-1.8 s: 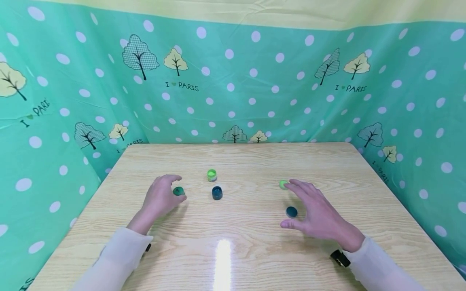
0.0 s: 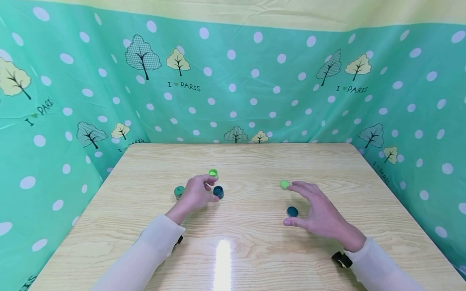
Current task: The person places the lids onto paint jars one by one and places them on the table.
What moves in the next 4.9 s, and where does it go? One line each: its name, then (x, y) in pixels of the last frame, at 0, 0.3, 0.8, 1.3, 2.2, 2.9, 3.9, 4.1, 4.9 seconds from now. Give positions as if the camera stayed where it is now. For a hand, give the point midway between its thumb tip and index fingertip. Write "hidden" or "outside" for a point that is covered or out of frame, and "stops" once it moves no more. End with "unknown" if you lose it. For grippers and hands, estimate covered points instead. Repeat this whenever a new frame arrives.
dark teal paint jar: (218, 192) (218, 192) (219, 193) (220, 192) (227, 197) (231, 205) (237, 210) (237, 211) (240, 213)
dark teal jar lid: (292, 212) (292, 212) (292, 212) (292, 212) (292, 212) (292, 212) (292, 211) (292, 211) (283, 204)
left hand: (215, 191) (216, 193) (218, 196) (220, 196) (226, 201) (231, 211) (235, 215) (236, 216) (239, 219)
right hand: (284, 206) (284, 206) (283, 207) (284, 207) (291, 208) (290, 210) (289, 216) (289, 216) (279, 207)

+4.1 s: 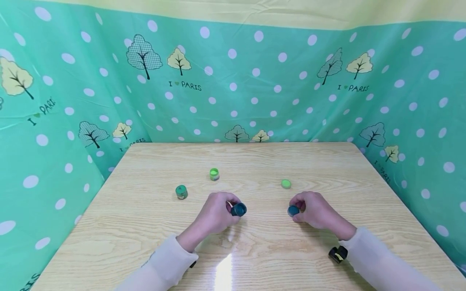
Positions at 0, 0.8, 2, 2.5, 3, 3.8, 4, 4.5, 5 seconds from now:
dark teal jar lid: (293, 210) (284, 203) (268, 200) (262, 202) (256, 205) (254, 209) stops
left hand: (237, 215) (240, 218) (243, 218) stops
right hand: (290, 215) (280, 206) (264, 205) (257, 206) (251, 209) (251, 214) stops

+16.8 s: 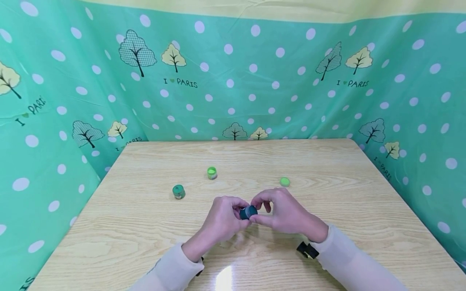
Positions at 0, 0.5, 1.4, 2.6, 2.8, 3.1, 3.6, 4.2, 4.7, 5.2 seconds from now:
dark teal paint jar: (244, 213) (243, 214) (243, 215) (242, 209) (241, 208) (237, 205) (221, 201) (206, 199) (195, 198) (189, 201)
dark teal jar lid: (251, 211) (251, 210) (251, 209) (248, 206) (246, 206) (240, 202) (223, 197) (207, 195) (196, 195) (190, 197)
left hand: (249, 219) (248, 218) (249, 220) (245, 213) (243, 213) (237, 209) (222, 204) (206, 201) (194, 200) (186, 204)
right hand: (248, 217) (249, 217) (252, 216) (250, 203) (250, 203) (252, 201) (256, 198) (266, 197) (271, 195) (272, 196)

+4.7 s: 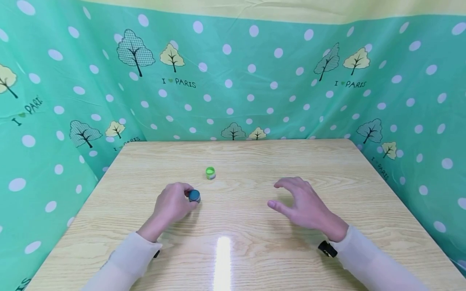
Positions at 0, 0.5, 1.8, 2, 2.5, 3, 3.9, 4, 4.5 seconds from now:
left hand: (193, 201) (184, 205) (198, 186) (201, 181) (204, 170) (204, 168) (206, 174) stops

